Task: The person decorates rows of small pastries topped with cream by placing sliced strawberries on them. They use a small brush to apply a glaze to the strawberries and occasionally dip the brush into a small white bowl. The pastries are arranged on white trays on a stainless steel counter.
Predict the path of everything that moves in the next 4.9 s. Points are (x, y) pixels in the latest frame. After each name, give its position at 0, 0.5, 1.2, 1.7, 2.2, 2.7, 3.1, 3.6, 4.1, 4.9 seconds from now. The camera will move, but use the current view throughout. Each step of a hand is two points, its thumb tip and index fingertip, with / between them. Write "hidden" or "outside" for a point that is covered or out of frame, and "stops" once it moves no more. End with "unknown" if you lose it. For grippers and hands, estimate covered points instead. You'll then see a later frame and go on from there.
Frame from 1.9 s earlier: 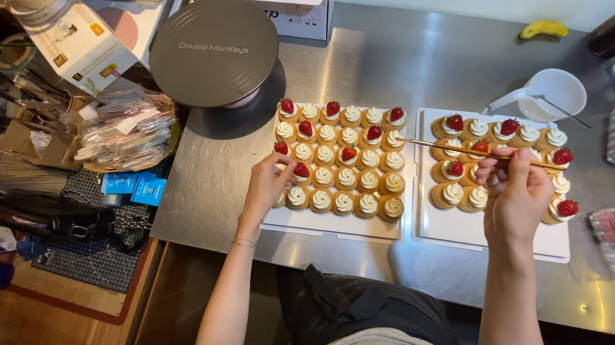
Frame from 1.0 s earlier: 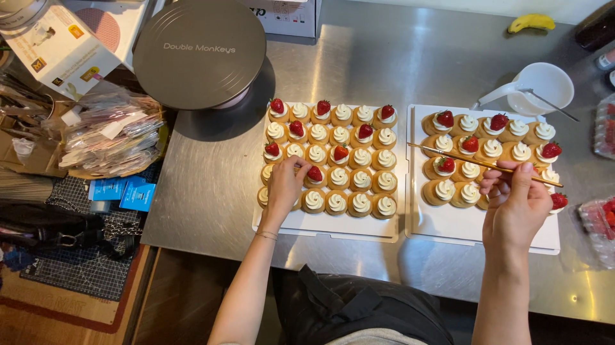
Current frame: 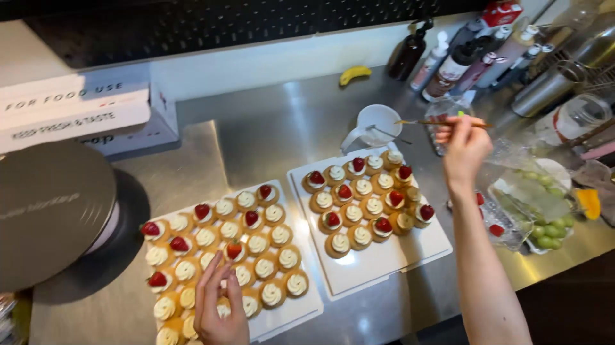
thin glaze brush with wooden handle: (442, 124) (377, 128) (395, 121) outside outside (514, 210) (395, 243) (323, 243) (289, 223) (337, 261)
red strawberry: hidden hidden hidden hidden (491, 212) (494, 254) (401, 295) (335, 305) (313, 273) (264, 278)
left hand: (232, 275)/(229, 262) (314, 241)/(309, 228) unknown
right hand: (465, 116)/(447, 122) (375, 123)/(380, 136) (402, 114)/(394, 124) outside outside (579, 224)/(548, 222) (466, 250)/(433, 252) (381, 247)/(358, 249) (336, 218)/(316, 219) (374, 251)/(349, 261)

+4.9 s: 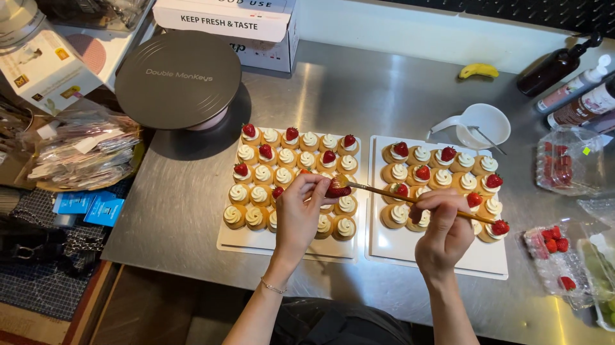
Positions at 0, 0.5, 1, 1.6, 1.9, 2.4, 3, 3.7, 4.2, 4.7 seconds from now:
thin glaze brush with wooden handle: (411, 200) (393, 207) (382, 198) (363, 189) (356, 190) (362, 186) (460, 207) (483, 248) (491, 242) (594, 192)
red strawberry: (337, 190) (331, 182) (312, 173) (286, 168) (288, 168) (289, 164) (328, 149) (326, 198) stops
left hand: (326, 182)/(329, 183) (320, 179)/(322, 179) (300, 169)/(302, 170) (276, 164)/(279, 165) (278, 165)/(279, 166) (278, 159)/(279, 160) (326, 141)/(325, 143) (334, 196)/(330, 192) (334, 197)/(334, 191) (330, 140)/(339, 139)
right hand: (455, 202)/(422, 207) (422, 216)/(402, 215) (408, 199)/(386, 200) (378, 194)/(367, 189) (370, 192)/(360, 191) (375, 189)/(364, 188) (487, 218)/(474, 213) (508, 264)/(496, 257) (515, 258)/(501, 250) outside/(608, 198)

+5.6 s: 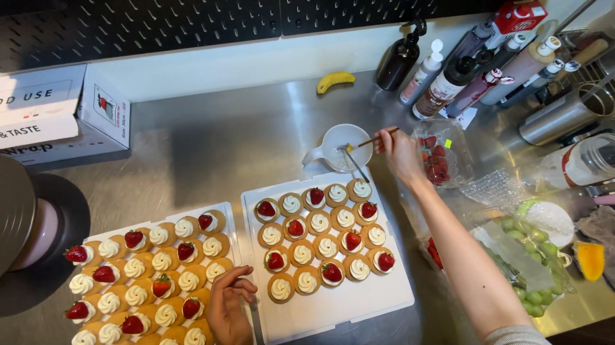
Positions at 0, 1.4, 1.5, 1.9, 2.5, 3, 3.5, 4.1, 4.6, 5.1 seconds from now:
thin glaze brush with wooden handle: (372, 140) (464, 153) (542, 189) outside outside outside (575, 231) (492, 173) (504, 169) (494, 176)
left hand: (225, 288)/(244, 270) (383, 344)/(379, 322) (418, 339)/(416, 316) (437, 241)/(436, 232) (446, 271)/(451, 273) (461, 248)/(460, 246) (424, 153)/(406, 150) (428, 179)/(417, 169) (465, 182)/(432, 144) (460, 163)/(420, 145)
right hand: (381, 130)/(375, 139) (515, 162)/(488, 157) (605, 214)/(571, 202) outside outside outside (477, 147)/(485, 147) (425, 174)/(452, 138) (464, 165)/(466, 161) (452, 159)/(455, 170)

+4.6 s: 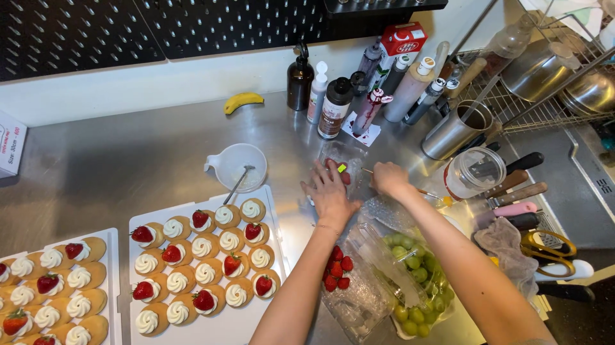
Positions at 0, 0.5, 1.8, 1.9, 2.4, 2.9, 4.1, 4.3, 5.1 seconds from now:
thin glaze brush with wooden handle: (408, 187) (392, 194) (486, 195) (496, 214) (560, 295) (309, 260) outside outside outside
clear plastic strawberry clamshell box: (340, 172) (340, 169) (344, 189) stops
red strawberry: hidden hidden hidden hidden (352, 173) (236, 298) outside outside outside
left hand: (363, 201)/(330, 164) (353, 182)/(322, 165) (350, 182)/(347, 175) (347, 184)/(346, 176) (348, 180)/(353, 172) (228, 310)/(229, 275) outside outside outside
right hand: (373, 184)/(376, 180) (351, 178)/(359, 189) (510, 161)/(472, 170) (572, 199)/(517, 197) outside/(576, 310) (352, 284)/(330, 266) outside outside outside

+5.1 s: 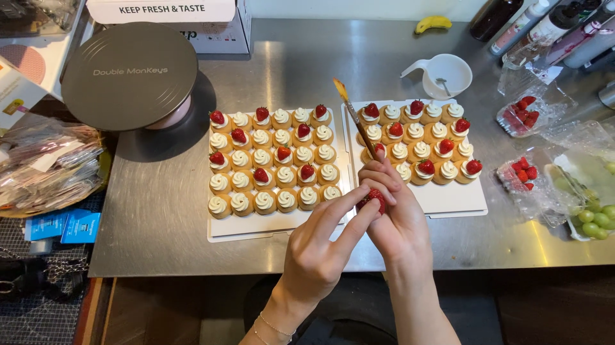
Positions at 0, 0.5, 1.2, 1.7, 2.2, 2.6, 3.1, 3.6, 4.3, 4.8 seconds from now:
thin glaze brush with wooden handle: (363, 134) (393, 139) (376, 148) (393, 158) (415, 203) (396, 203) (383, 195) (379, 184) (371, 176) (376, 167)
red strawberry: (373, 201) (374, 206) (366, 208) (355, 202) (335, 184) (332, 176) (320, 164) (318, 159) (314, 153) (314, 147)
left hand: (364, 219)/(375, 200) (378, 227)/(360, 197) (371, 228)/(357, 200) (343, 199)/(343, 196) (327, 183)/(328, 183) (325, 174)/(325, 174) (313, 164)/(314, 161) (309, 158)/(310, 156) (308, 150)/(307, 150) (307, 144)/(307, 144)
right hand: (387, 156)/(384, 154) (453, 161)/(423, 155) (429, 154)/(403, 152) (441, 162)/(412, 164) (437, 200)/(415, 201) (407, 205)/(391, 201) (393, 195)/(380, 193) (387, 184)/(373, 184) (379, 171)/(364, 176) (386, 161)/(370, 166)

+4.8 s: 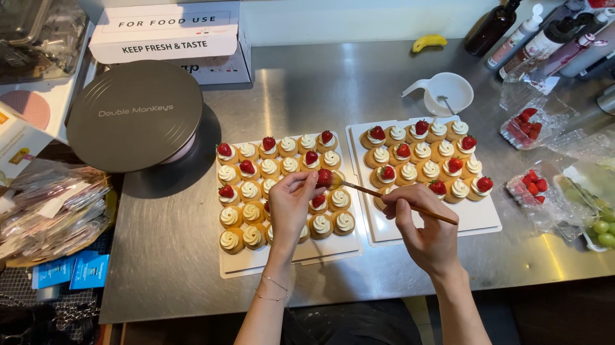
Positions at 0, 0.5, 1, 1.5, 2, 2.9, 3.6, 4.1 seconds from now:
thin glaze brush with wooden handle: (392, 199) (406, 193) (493, 221) (547, 183) (469, 99) (468, 98) outside outside
red strawberry: (324, 177) (328, 164) (332, 175) (331, 177) (339, 177) stops
left hand: (316, 174)/(316, 173) (321, 159)/(321, 156) (340, 172)/(335, 169) (338, 174)/(335, 171) (343, 177)/(345, 165) (484, 160)/(481, 151) (497, 121)/(497, 120) (586, 106)/(575, 98)
right hand: (402, 193)/(385, 199) (429, 187)/(411, 190) (517, 225)/(496, 221) (573, 191)/(551, 182) (478, 97)/(470, 102) (472, 93)/(465, 96) outside outside

